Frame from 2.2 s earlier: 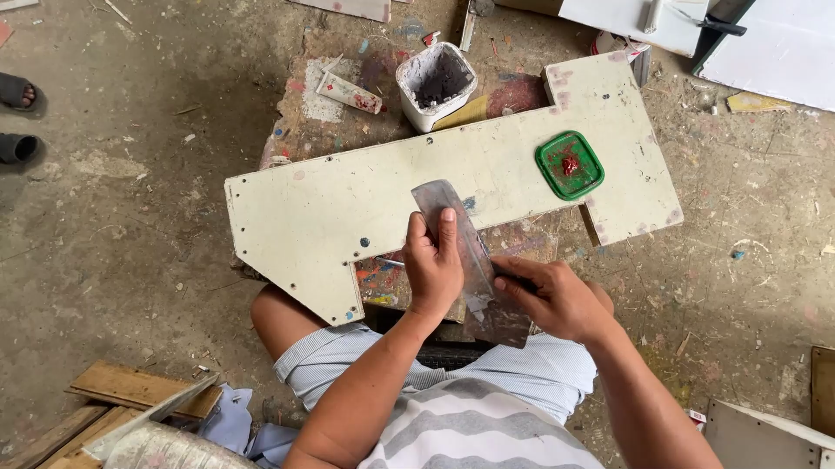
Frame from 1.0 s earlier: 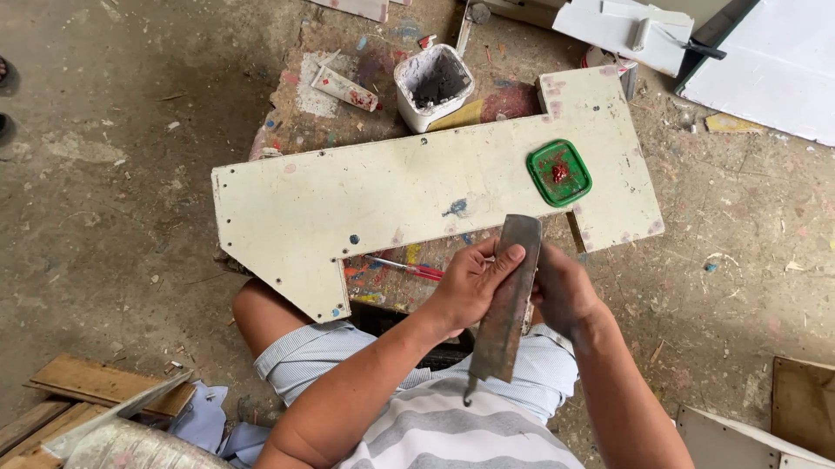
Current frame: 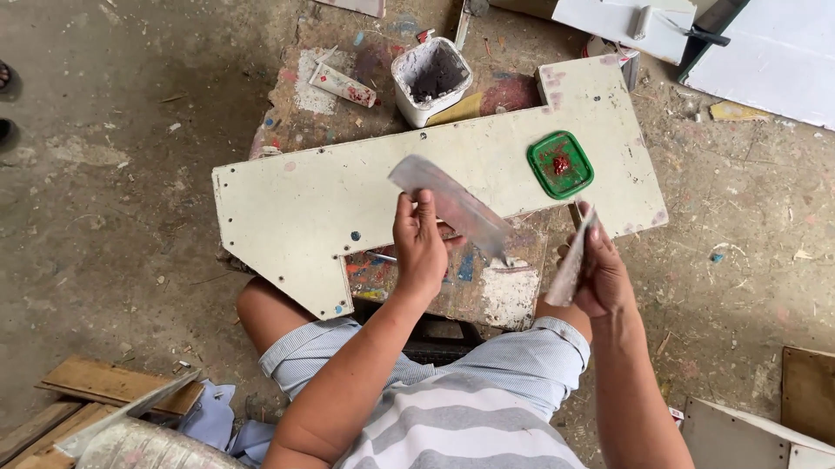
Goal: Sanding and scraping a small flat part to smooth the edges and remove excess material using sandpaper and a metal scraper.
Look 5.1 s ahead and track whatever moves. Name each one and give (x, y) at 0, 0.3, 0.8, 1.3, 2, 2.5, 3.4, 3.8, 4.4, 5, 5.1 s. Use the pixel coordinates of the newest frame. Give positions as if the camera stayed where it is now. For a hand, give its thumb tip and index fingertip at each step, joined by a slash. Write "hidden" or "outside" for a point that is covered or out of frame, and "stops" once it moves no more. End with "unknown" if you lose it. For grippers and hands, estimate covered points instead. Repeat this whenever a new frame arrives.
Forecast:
long narrow scraper blade: (450, 206) (456, 208) (462, 215) (480, 257) (485, 265) (444, 278) (442, 304) (468, 232) (413, 242) (416, 251) (417, 254)
wide rectangular metal scraper: (571, 258) (530, 259) (515, 261) (517, 271) (531, 260) (538, 230) (480, 268) (464, 299) (551, 295) (557, 285) (545, 282)
left hand: (422, 195)/(434, 198) (468, 219)/(434, 192) (488, 242)/(481, 229) (474, 262)/(480, 252) (483, 269)/(490, 261) (454, 244)/(469, 257) (463, 229)/(499, 248) (456, 239)/(480, 247) (408, 202)/(421, 224) (414, 208)/(427, 233) (416, 213)/(429, 237)
right hand: (591, 231)/(582, 206) (542, 235)/(536, 238) (502, 231)/(506, 237) (515, 247)/(518, 245) (533, 234)/(537, 237) (553, 213)/(561, 200) (479, 248)/(492, 248) (456, 281)/(463, 268) (560, 273)/(548, 278) (570, 258)/(562, 260) (563, 256)/(554, 265)

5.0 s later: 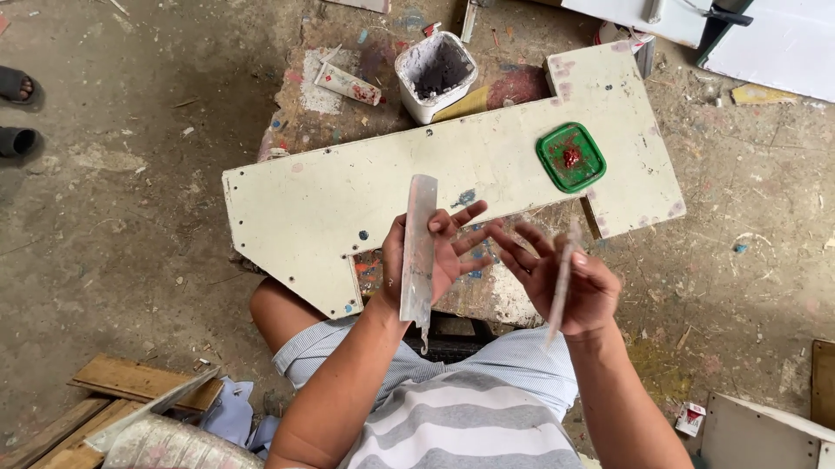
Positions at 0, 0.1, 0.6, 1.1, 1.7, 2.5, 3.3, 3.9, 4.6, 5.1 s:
long narrow scraper blade: (419, 250) (421, 254) (422, 258) (424, 257) (454, 233) (455, 195) (504, 269) (493, 229) (525, 269) (484, 239)
wide rectangular metal scraper: (562, 283) (550, 280) (550, 277) (585, 270) (522, 294) (522, 311) (669, 301) (545, 290) (537, 289) (526, 312)
left hand: (417, 208)/(430, 233) (419, 212)/(432, 236) (424, 222)/(441, 237) (424, 219)/(442, 226) (442, 203)/(441, 206) (458, 200)/(458, 199) (503, 234)/(495, 242) (489, 205)/(483, 214) (520, 222)/(519, 236) (491, 220)/(480, 223)
right hand: (576, 256)/(568, 257) (569, 253)/(560, 263) (565, 245)/(554, 247) (607, 245)/(595, 241) (528, 283)/(532, 282) (502, 259)/(505, 285) (698, 296)/(692, 294) (545, 277)/(530, 292) (537, 222)/(513, 255) (497, 260)/(500, 275)

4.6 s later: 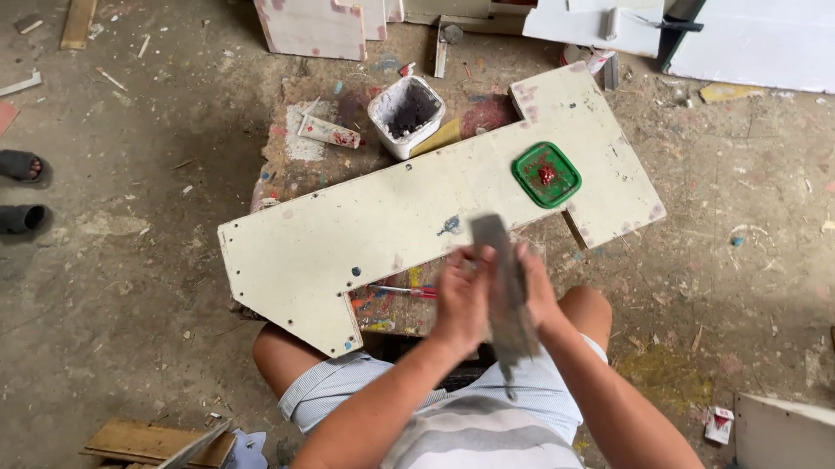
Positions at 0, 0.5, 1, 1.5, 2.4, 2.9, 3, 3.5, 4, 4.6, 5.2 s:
long narrow scraper blade: (502, 289) (461, 264) (443, 254) (458, 259) (435, 253) (441, 250) (434, 260) (429, 319) (413, 255) (436, 256) (396, 245)
wide rectangular metal scraper: (524, 306) (511, 331) (726, 387) (624, 278) (502, 277) (501, 289) (487, 328) (462, 275) (478, 270) (520, 315) hidden
left hand: (491, 245)/(493, 258) (464, 246)/(456, 250) (437, 232)/(438, 235) (456, 241)/(462, 232) (435, 229)/(438, 224) (443, 232)/(446, 228) (438, 230)/(442, 247) (435, 245)/(457, 262) (383, 228)/(404, 255) (419, 240)/(427, 264) (383, 222)/(394, 254)
right hand: (515, 242)/(498, 275) (477, 283)/(483, 297) (729, 351)/(751, 347) (626, 276)/(629, 256) (496, 279)/(498, 281) (500, 288)/(492, 288) (487, 326)/(485, 324) (450, 284)/(460, 255) (494, 264)/(483, 254) (511, 258)/(488, 278) unknown

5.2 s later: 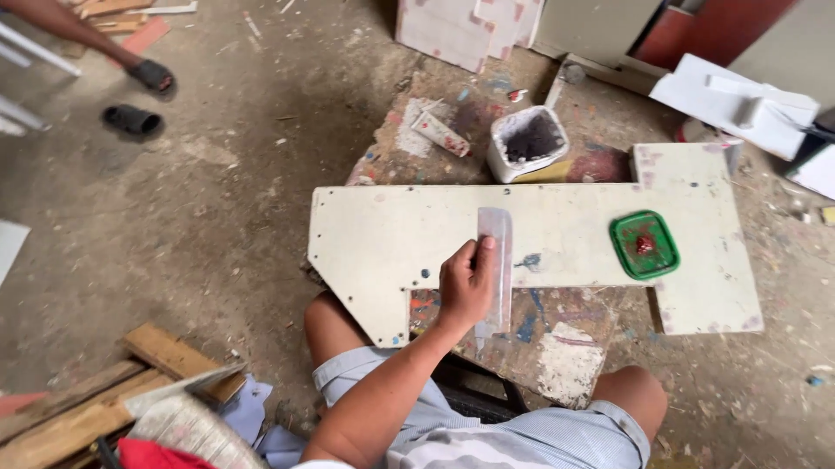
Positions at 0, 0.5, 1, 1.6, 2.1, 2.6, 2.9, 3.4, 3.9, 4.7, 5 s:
long narrow scraper blade: (494, 270) (584, 361) (533, 268) (549, 336) (609, 322) (646, 314) (567, 274) (481, 262) (365, 302) (360, 333) (388, 311)
wide rectangular metal scraper: hidden hidden hidden (598, 447) (682, 452) (694, 452) (611, 405) (602, 404) (634, 400) (557, 359) (582, 369)
left hand: (491, 243)/(487, 277) (594, 358)/(552, 359) (519, 265)/(527, 266) (532, 309)/(539, 288) (410, 263)/(406, 266) (318, 233)/(286, 219) (419, 256)/(422, 278) (494, 253)/(499, 249) (375, 278)/(379, 290) (366, 302)/(358, 308) (392, 297)/(391, 297)

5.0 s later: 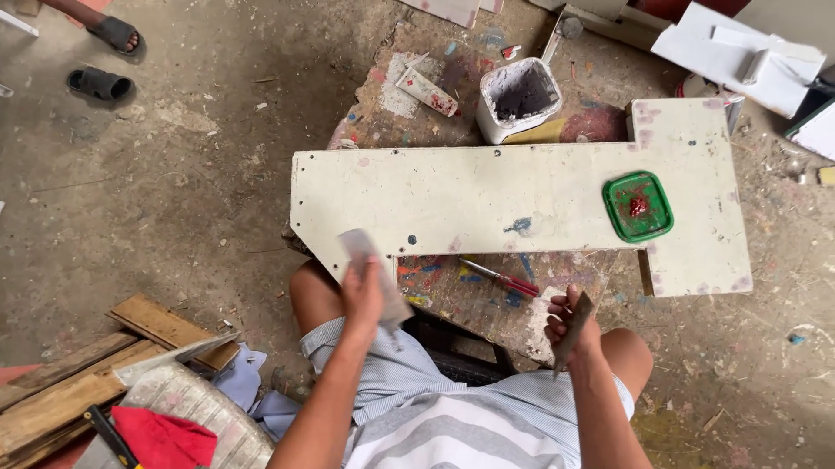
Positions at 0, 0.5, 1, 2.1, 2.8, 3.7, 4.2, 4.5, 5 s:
long narrow scraper blade: (376, 276) (448, 262) (508, 308) (496, 303) (508, 271) (523, 287) (525, 279) (529, 276) (518, 302)
wide rectangular metal scraper: (573, 331) (557, 281) (555, 296) (525, 298) (563, 267) (580, 261) (569, 264) (537, 298) (539, 292)
left hand: (379, 261)/(379, 262) (432, 222)/(459, 263) (530, 276)/(538, 268) (509, 264)/(512, 272) (509, 249)/(493, 248) (529, 268)/(511, 271) (535, 267)/(513, 256) (536, 263)/(516, 251) (536, 271)/(529, 291)
right hand: (573, 284)/(551, 295) (573, 283)/(570, 281) (546, 291)/(554, 286) (549, 301)/(535, 314) (546, 286)/(548, 277) (554, 281)/(573, 257) (533, 295)/(533, 269) (527, 322)/(517, 304) (551, 310)/(544, 271)

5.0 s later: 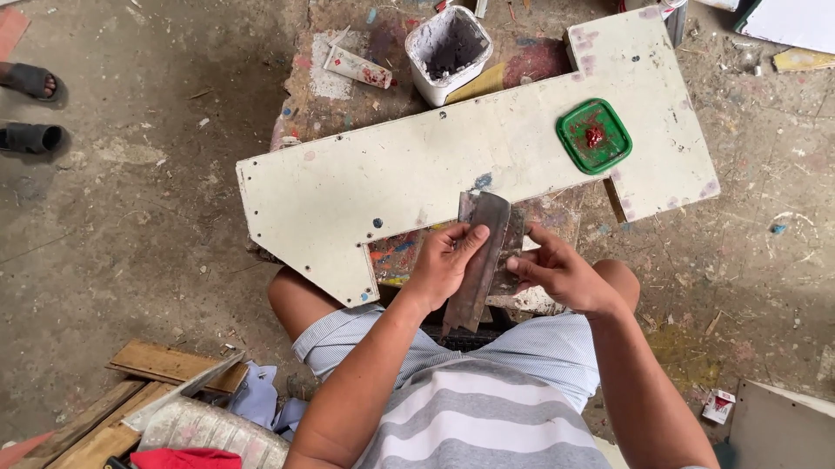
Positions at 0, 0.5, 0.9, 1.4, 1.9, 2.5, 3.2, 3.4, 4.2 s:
long narrow scraper blade: (478, 263) (480, 257) (470, 246) (437, 255) (451, 260) (467, 268) (457, 266) (465, 284) (381, 204)
wide rectangular metal scraper: (498, 248) (468, 229) (454, 221) (452, 241) (473, 244) (479, 248) (489, 249) (507, 267) (502, 138)
left hand: (488, 228)/(486, 249) (495, 227)/(489, 247) (474, 222)/(470, 243) (440, 227)/(448, 239) (457, 229)/(461, 244) (481, 245)/(472, 269) (463, 232)/(479, 250) (470, 246)/(484, 262) (377, 204)/(379, 195)
right hand: (514, 262)/(501, 225) (520, 224)/(515, 223) (489, 281)/(490, 289) (655, 362)/(629, 366) (585, 392)/(579, 403) (664, 271)/(645, 285) (507, 270)/(502, 298) (496, 270)/(489, 287) (521, 154)/(516, 118)

